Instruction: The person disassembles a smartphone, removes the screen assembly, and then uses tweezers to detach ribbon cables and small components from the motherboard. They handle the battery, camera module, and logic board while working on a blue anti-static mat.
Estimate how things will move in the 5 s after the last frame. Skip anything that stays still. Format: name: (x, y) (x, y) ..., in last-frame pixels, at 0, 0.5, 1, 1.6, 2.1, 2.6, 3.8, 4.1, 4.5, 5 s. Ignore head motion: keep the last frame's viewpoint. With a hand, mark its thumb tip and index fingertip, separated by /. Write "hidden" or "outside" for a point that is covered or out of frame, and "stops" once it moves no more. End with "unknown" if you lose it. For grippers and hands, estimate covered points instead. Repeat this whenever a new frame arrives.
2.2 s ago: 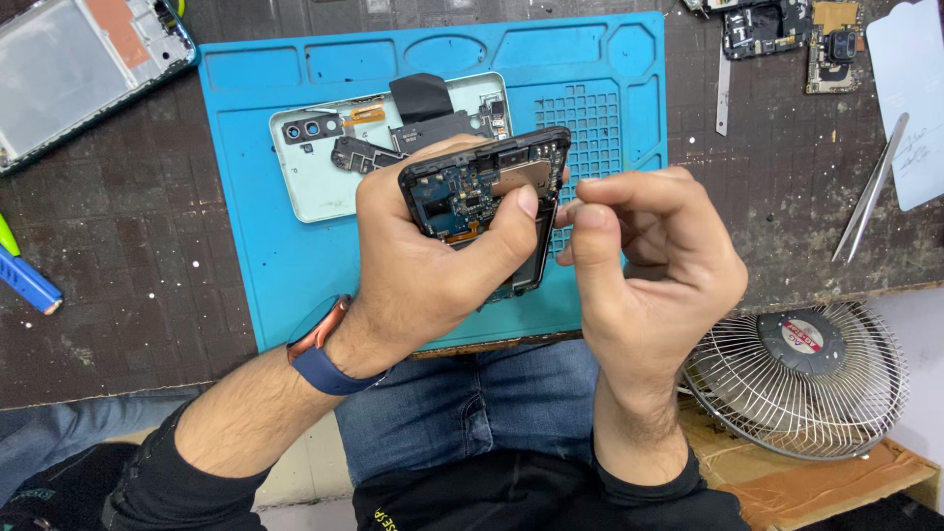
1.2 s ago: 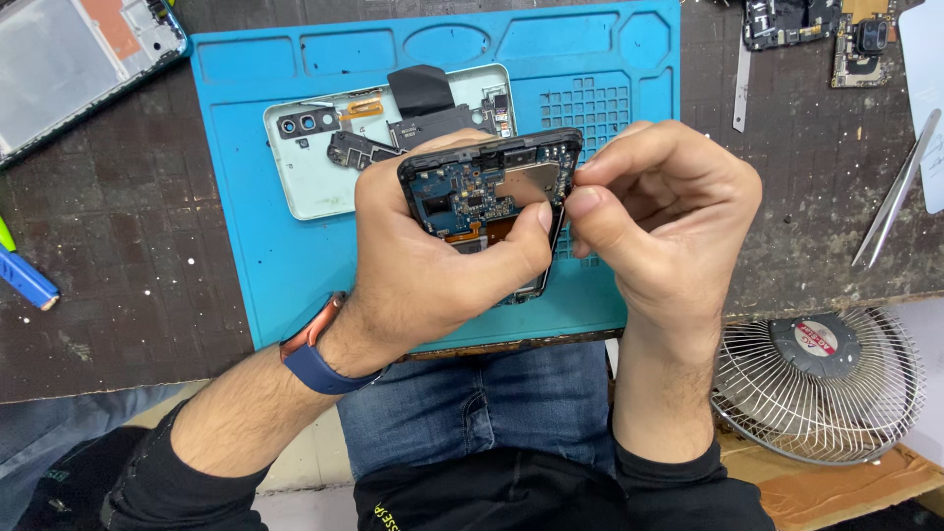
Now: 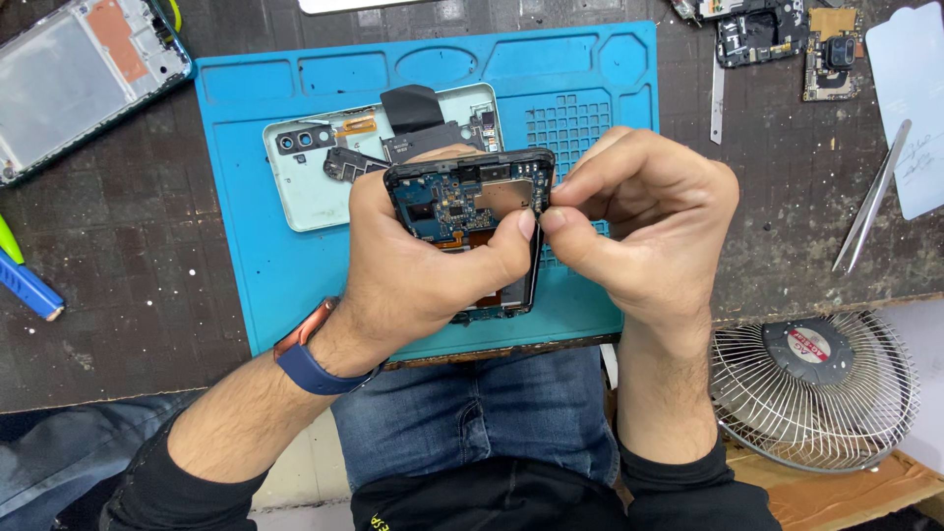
left hand: (526, 224)/(518, 214) (530, 229)/(527, 219) (532, 229)/(528, 217) (523, 228)/(522, 216) (525, 231)/(521, 216) (524, 229)/(520, 218) (525, 247)/(517, 225) (524, 250)/(520, 228) stops
right hand: (552, 208)/(571, 203) (564, 200)/(576, 206) (554, 201)/(577, 205) (549, 209)/(574, 207) (549, 212)/(574, 210) (551, 213)/(576, 205) (552, 222)/(574, 216) (551, 222)/(576, 207) (551, 220)/(576, 207) (548, 229)/(575, 216)

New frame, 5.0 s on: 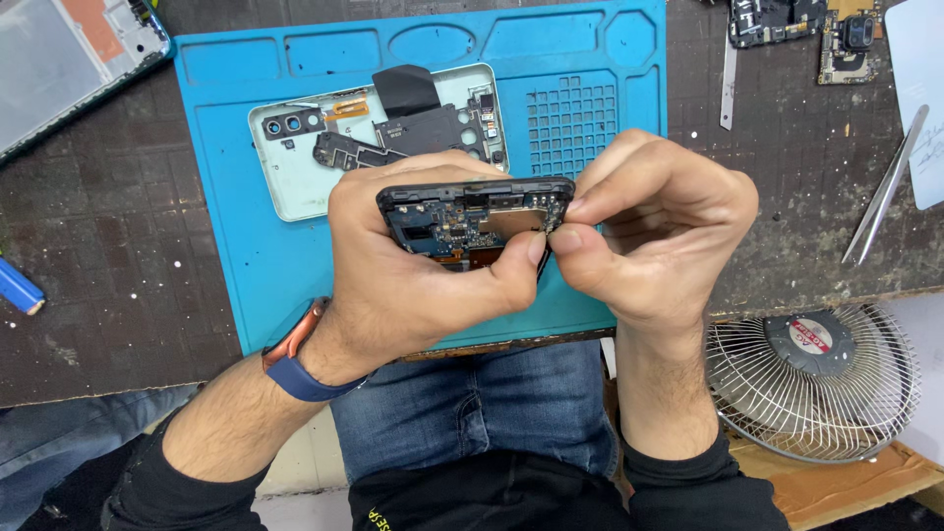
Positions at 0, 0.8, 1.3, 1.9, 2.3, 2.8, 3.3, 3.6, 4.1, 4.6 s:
opened black smartphone with exposed circuit board: (476, 233) (483, 227) (483, 225) (492, 259) (507, 263) (504, 257) (495, 253) (477, 229) (461, 207) (465, 207)
left hand: (531, 250)/(521, 227) (534, 241)/(525, 222) (538, 240)/(531, 208) (542, 264)/(554, 213) (553, 267)/(562, 210) (551, 261)/(560, 202) (544, 255)/(555, 204) (528, 239)/(533, 203) (505, 166)/(496, 156) (510, 171)/(505, 157)
right hand: (554, 222)/(584, 208) (557, 214)/(585, 204) (558, 212)/(589, 206) (573, 250)/(591, 223) (581, 253)/(601, 225) (573, 239)/(599, 222) (566, 237)/(591, 221) (584, 216)/(587, 212) (645, 191)/(609, 223) (598, 168)/(600, 154)

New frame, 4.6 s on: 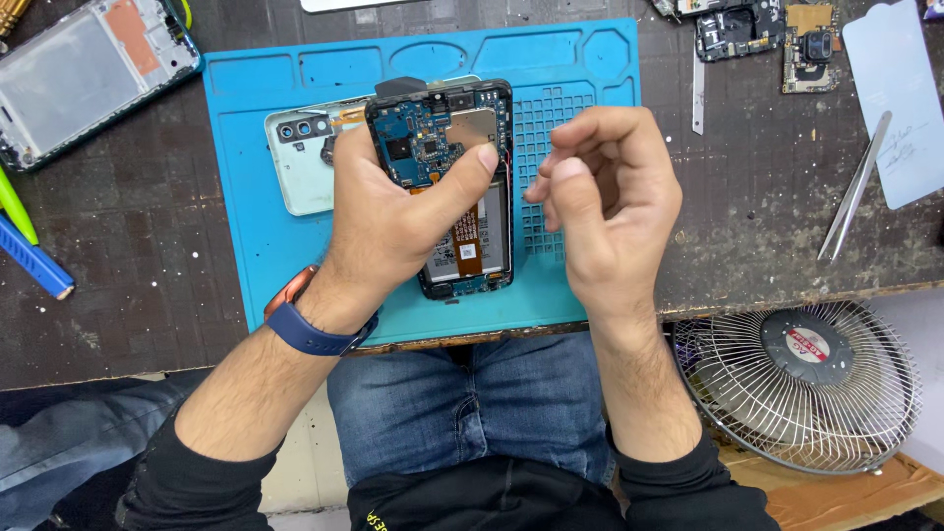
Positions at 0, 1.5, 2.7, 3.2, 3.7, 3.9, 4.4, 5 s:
opened black smartphone with exposed circuit board: (450, 192) (453, 201) (458, 207) (458, 211) (454, 205) (457, 217) (459, 202) (499, 275)
metal tweezers: (857, 184) (857, 184) (857, 184) (857, 184) (857, 184) (857, 184) (880, 205) (687, 272)
left hand: (486, 158)/(484, 148) (495, 180)/(494, 172) (496, 189)/(494, 173) (495, 193)/(495, 182) (494, 189)/(490, 173) (498, 204)/(491, 180) (498, 182)/(489, 162) (443, 254)/(451, 234)
right hand: (566, 156)/(567, 144) (516, 186)/(540, 167) (517, 192)/(543, 169) (516, 194)/(543, 174) (689, 168)/(728, 142) (821, 198)/(881, 170) (832, 251)/(843, 224) (519, 330)/(636, 253)

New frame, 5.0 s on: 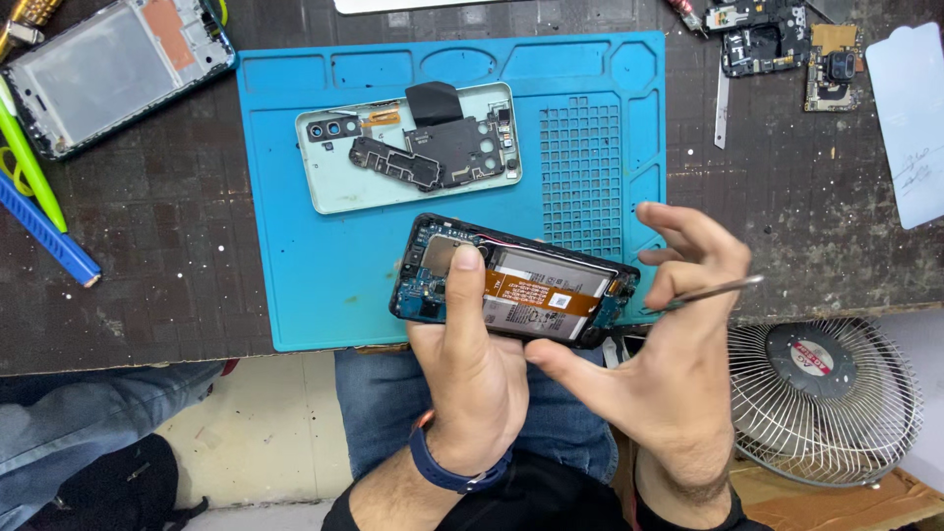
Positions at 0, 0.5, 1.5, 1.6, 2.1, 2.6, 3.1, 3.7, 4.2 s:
opened black smartphone with exposed circuit board: (513, 283) (507, 270) (499, 270) stops
metal tweezers: (705, 292) (553, 265) (545, 214) (555, 192) (518, 205) (519, 217) stops
left hand: (460, 260)/(466, 239) (455, 286)/(443, 235) (456, 292)/(405, 241) (455, 292)/(403, 244) (453, 283)/(425, 234) (453, 278)/(424, 234) (453, 276)/(429, 235) (452, 278)/(432, 238) (454, 274)/(438, 240)
right hand: (533, 340)/(655, 270) (530, 314)/(573, 262) (562, 228)/(557, 215) (555, 220)/(549, 202) (516, 224)/(521, 206) (516, 233)/(524, 216) (515, 233)/(519, 221) (511, 236)/(515, 225) (511, 227)/(510, 221)

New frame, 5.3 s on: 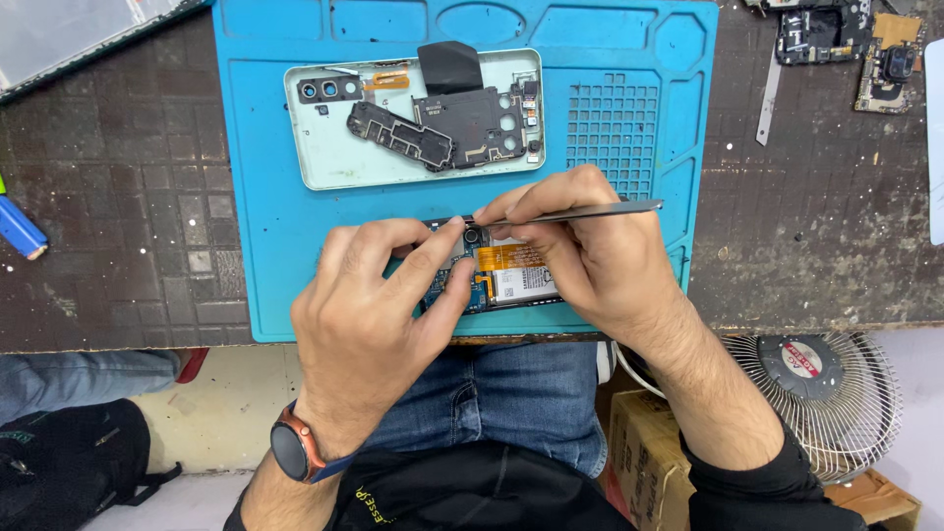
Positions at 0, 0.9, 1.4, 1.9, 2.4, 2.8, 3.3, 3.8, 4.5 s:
metal tweezers: (565, 215) (562, 210) (564, 201) (588, 195) (726, 183) (712, 165) (630, 192) (613, 203) (603, 200)
left hand: (464, 263)/(456, 227) (470, 272)/(462, 220) (474, 280)/(461, 217) (473, 278)/(455, 222) (468, 278)/(457, 226) (466, 273)/(455, 228) (466, 277)/(469, 216) stops
right hand: (525, 213)/(527, 210) (519, 212)/(526, 204) (527, 210)/(529, 200) (545, 203)/(552, 183) (655, 174)/(685, 158) (642, 174)/(659, 163) (568, 204)/(586, 180) (549, 208)/(570, 188) (536, 211)/(555, 195)

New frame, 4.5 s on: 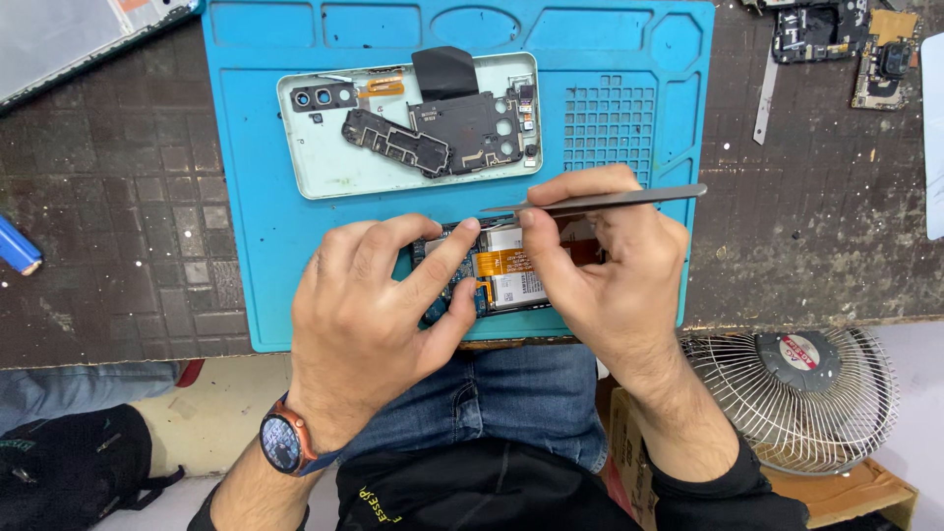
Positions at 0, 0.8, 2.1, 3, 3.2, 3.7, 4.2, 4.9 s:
metal tweezers: (594, 201) (574, 196) (602, 194) (595, 199) (595, 202) (588, 202) (586, 205) (583, 209)
right hand: (529, 212)/(547, 196) (525, 209)/(539, 193) (545, 198)/(556, 189) (534, 203)/(547, 194) (531, 205)/(543, 196) (524, 206)/(538, 197) (521, 208)/(533, 197) (515, 211)/(526, 201)

